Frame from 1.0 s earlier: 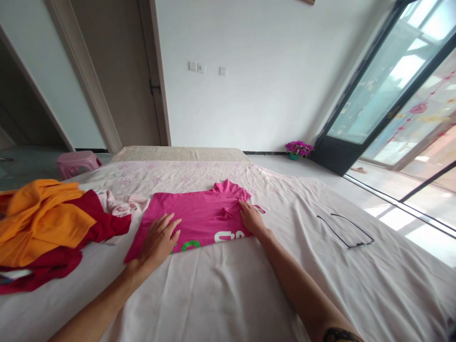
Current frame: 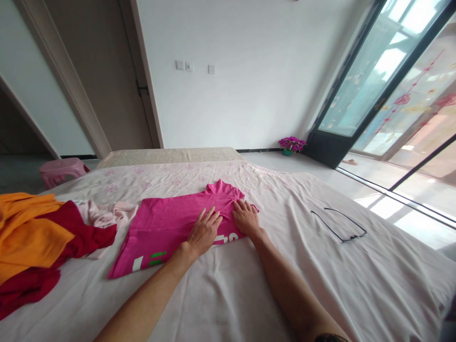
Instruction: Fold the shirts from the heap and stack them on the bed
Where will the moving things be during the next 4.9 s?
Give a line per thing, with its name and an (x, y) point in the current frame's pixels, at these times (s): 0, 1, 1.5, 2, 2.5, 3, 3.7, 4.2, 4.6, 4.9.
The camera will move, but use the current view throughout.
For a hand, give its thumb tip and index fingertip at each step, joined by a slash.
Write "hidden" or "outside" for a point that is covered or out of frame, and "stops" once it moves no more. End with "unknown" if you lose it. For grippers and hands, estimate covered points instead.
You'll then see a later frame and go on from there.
bright pink printed T-shirt: (182, 225) (191, 224) (185, 227) (184, 235) (185, 237) (183, 238) (187, 235) (188, 234) (184, 231) (184, 237)
left hand: (216, 226)/(224, 217) (170, 206)/(176, 199) (147, 204)/(149, 202) (134, 237)/(144, 228) (128, 244)/(135, 243) (122, 252)/(129, 252) (151, 248)/(156, 251) (151, 249)/(156, 251) (200, 251)/(203, 239) (250, 233)/(237, 205)
right hand: (234, 211)/(235, 201) (226, 185)/(224, 179) (224, 188)/(222, 187) (243, 214)/(234, 205) (246, 226)/(237, 218) (243, 229)/(234, 231) (256, 211)/(251, 209) (247, 203)/(247, 202) (246, 203)/(246, 193) (240, 201)/(240, 194)

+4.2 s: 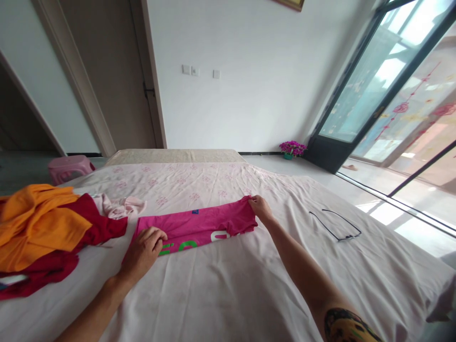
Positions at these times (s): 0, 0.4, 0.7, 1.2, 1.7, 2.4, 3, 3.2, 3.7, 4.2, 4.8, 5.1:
left hand: (161, 240)/(166, 241) (206, 242)/(210, 231) (252, 228)/(240, 202) (221, 206)/(225, 205) (234, 212)/(234, 207) (223, 194)/(221, 192) (231, 229)/(238, 217) (226, 229)/(236, 222) (228, 214)/(234, 212) (225, 217)/(233, 218) (220, 239)/(233, 240) (176, 226)/(185, 224)
right hand: (250, 201)/(249, 201) (248, 202)/(248, 192) (242, 199)/(242, 193) (242, 196)/(241, 194) (239, 202)/(239, 195) (240, 204)/(237, 198) (248, 206)/(244, 203) (244, 208)/(243, 202) (250, 221)/(240, 203) (249, 212)/(245, 204) (246, 211)/(243, 203) (244, 207)/(241, 199)

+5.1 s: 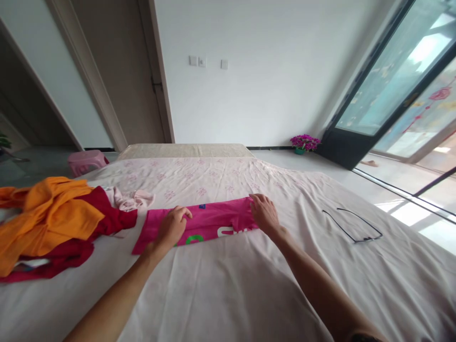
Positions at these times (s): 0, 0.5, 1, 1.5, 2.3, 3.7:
left hand: (184, 220)/(192, 219) (169, 230)/(168, 230) (197, 218)/(199, 211) (153, 233)/(162, 231) (186, 220)/(189, 213) (200, 241)/(210, 230)
right hand: (252, 204)/(249, 196) (235, 217)/(235, 204) (223, 215)/(222, 200) (230, 219)/(227, 204) (225, 232)/(217, 220) (220, 227)/(220, 207)

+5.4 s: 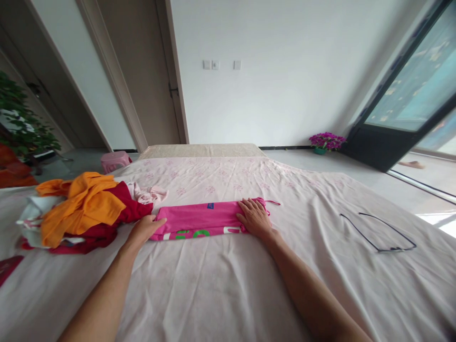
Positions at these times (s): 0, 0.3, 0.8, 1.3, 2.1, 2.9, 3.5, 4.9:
bright pink printed T-shirt: (209, 219) (212, 218) (229, 216) (233, 215) (233, 216) (194, 220) stops
left hand: (167, 218)/(161, 221) (180, 208)/(177, 209) (224, 205)/(219, 210) (235, 210)/(232, 206) (214, 215)/(211, 203) (167, 211)/(165, 201) (181, 224)/(183, 220) (179, 219)/(180, 208)

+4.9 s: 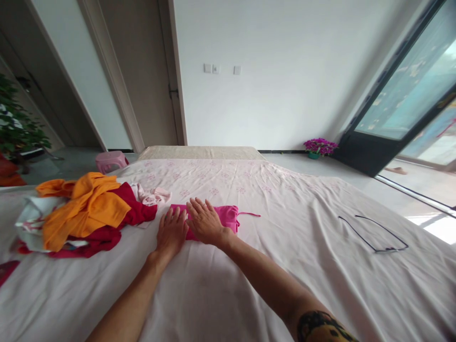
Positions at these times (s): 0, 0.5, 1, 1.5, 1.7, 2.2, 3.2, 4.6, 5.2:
bright pink printed T-shirt: (202, 222) (200, 222) (205, 217) (226, 215) (224, 215) (224, 218) (222, 224) (222, 219) (224, 223)
left hand: (186, 221)/(187, 210) (175, 220)/(172, 216) (192, 211)/(192, 199) (229, 218)/(224, 203) (238, 226)/(233, 215) (226, 238)/(236, 231) (218, 224)/(220, 211) (202, 239)/(209, 232) (215, 220)/(220, 212)
right hand: (189, 222)/(189, 205) (198, 231)/(201, 213) (198, 235)/(202, 218) (234, 200)/(227, 207) (230, 212)/(231, 208) (238, 220)/(234, 207) (225, 219)/(224, 207) (217, 236)/(209, 227) (226, 215)/(225, 202)

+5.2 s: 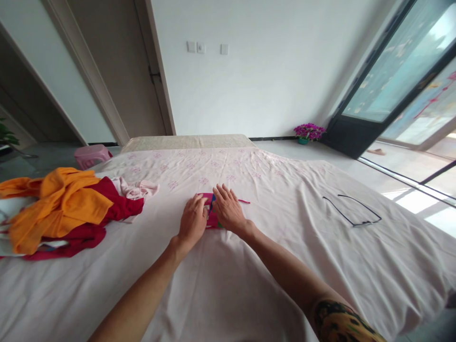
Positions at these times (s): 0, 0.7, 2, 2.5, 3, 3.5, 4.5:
bright pink printed T-shirt: (212, 211) (214, 211) (213, 210) (213, 210) (214, 209) (253, 172) (259, 177)
left hand: (203, 209)/(209, 201) (226, 205)/(224, 195) (217, 199)/(215, 186) (210, 196)/(210, 186) (192, 191)/(190, 182) (182, 199)/(179, 191) (186, 199)/(186, 193)
right hand: (214, 204)/(213, 191) (236, 194)/(230, 190) (218, 205)/(221, 208) (218, 199)/(219, 201) (222, 202)/(221, 198) (259, 167)/(257, 166) (263, 168)/(265, 168)

